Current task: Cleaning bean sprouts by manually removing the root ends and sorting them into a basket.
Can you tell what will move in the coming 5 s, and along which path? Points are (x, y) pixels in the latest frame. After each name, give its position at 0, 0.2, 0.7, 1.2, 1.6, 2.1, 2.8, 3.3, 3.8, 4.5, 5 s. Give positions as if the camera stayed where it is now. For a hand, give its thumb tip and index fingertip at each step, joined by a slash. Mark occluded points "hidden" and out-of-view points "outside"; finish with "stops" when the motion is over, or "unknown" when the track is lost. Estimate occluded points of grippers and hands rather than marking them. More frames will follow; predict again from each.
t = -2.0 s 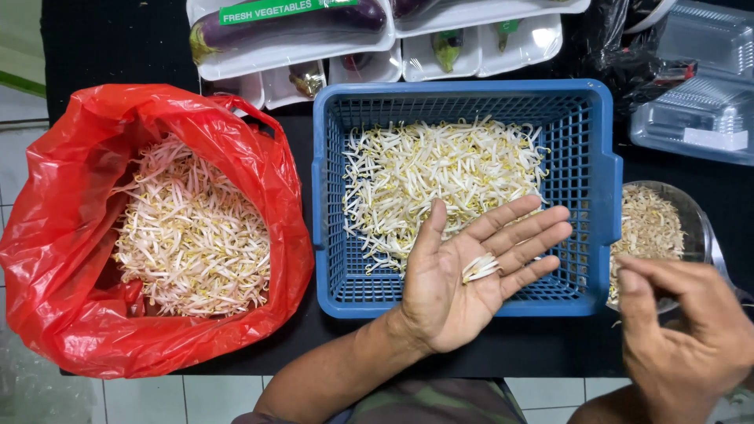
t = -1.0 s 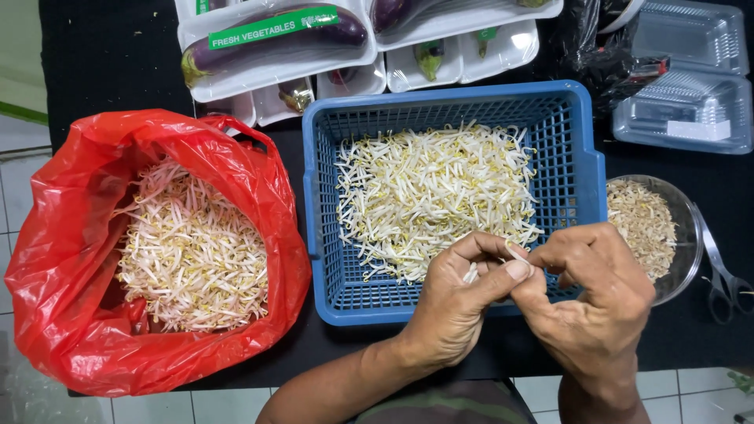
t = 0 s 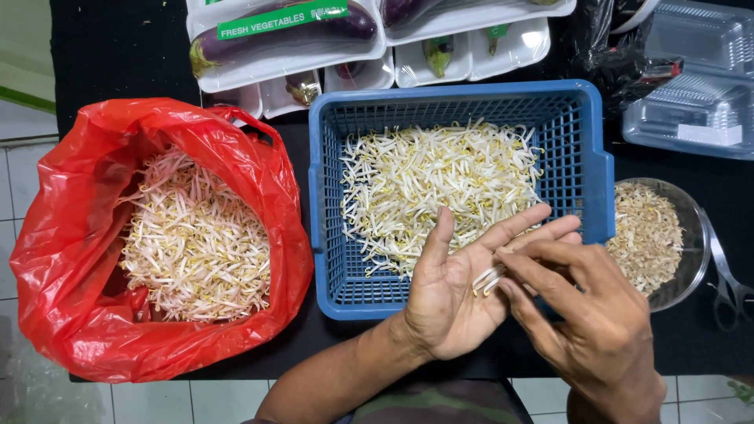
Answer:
small bunch of bean sprouts: (487, 280) (482, 278) (474, 264) (475, 264) (476, 264) (475, 268) (469, 266) (472, 270) (490, 271) (521, 272) (524, 297)
left hand: (447, 206)/(551, 211) (445, 204)/(542, 205) (520, 257)/(523, 238) (482, 224)/(492, 229) (428, 200)/(529, 196) (437, 209)/(522, 198) (515, 253)/(516, 252) (450, 216)/(507, 216) (450, 211)/(517, 197) (520, 256)/(528, 258) (534, 287)/(527, 302)
right hand: (507, 281)/(509, 257) (495, 279)/(498, 267) (524, 250)/(534, 253) (610, 246)/(604, 252) (669, 252)/(671, 249) (492, 268)/(497, 260) (533, 246)/(540, 238) (596, 247)/(599, 247) (523, 295)/(539, 271) (535, 267)/(539, 271) (542, 291)/(542, 278)

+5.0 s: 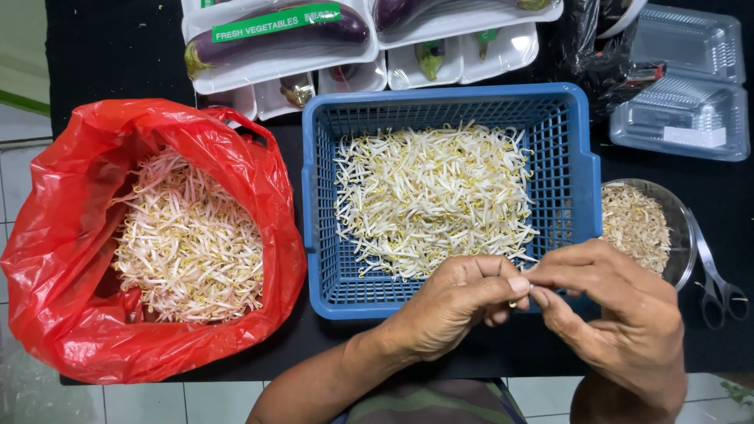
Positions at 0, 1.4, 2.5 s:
small bunch of bean sprouts: (516, 294) (488, 250) (525, 266)
left hand: (525, 284)/(519, 299) (486, 249)/(505, 240) (510, 271)/(527, 261)
right hand: (533, 288)/(532, 275) (499, 266)/(507, 267) (638, 251)/(633, 251)

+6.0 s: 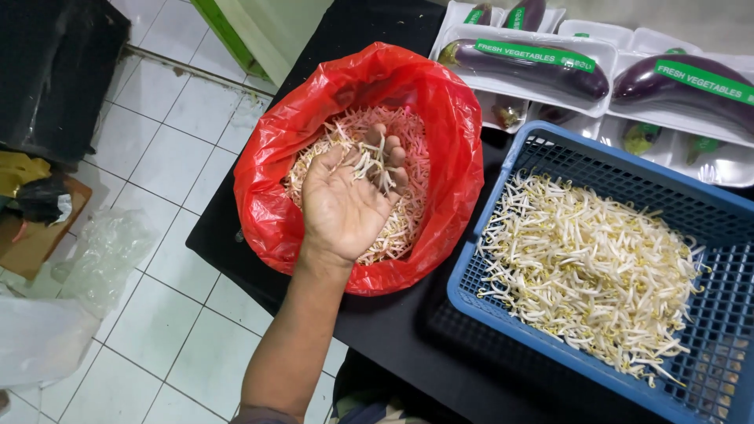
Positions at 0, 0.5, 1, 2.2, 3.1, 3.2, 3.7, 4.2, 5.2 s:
handful of bean sprouts: (370, 161) (618, 238) (721, 233) (703, 268) (710, 286) (704, 292) (705, 324) (742, 341) (748, 371)
left hand: (345, 150)/(377, 132) (597, 181)/(665, 189) (706, 188)/outside (724, 233)/(750, 231) outside outside (701, 268)/outside outside outside

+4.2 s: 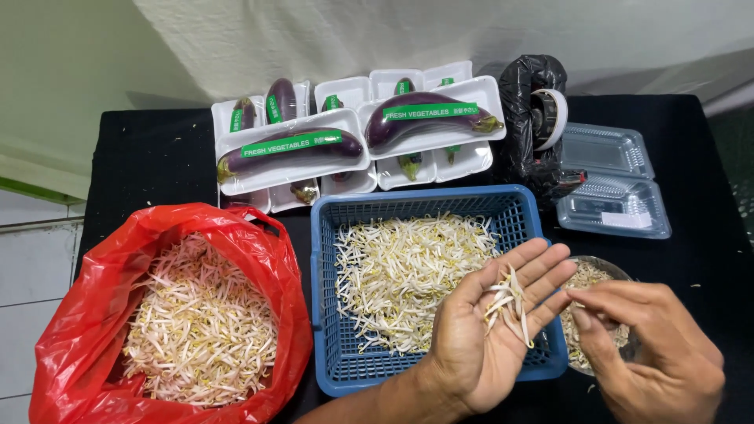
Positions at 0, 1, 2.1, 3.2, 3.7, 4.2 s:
handful of bean sprouts: (508, 302) (518, 323) (504, 304) (502, 300) (499, 290) (504, 308)
left hand: (500, 264)/(544, 244) (527, 280)/(555, 280) (495, 256)/(536, 265) (525, 274)/(525, 265) (522, 269)/(526, 269) (501, 258)/(512, 265)
right hand: (578, 302)/(579, 285) (601, 325)/(591, 299) (622, 321)/(628, 318) (536, 270)/(540, 264) (535, 266)/(540, 274) (591, 277)/(587, 280)

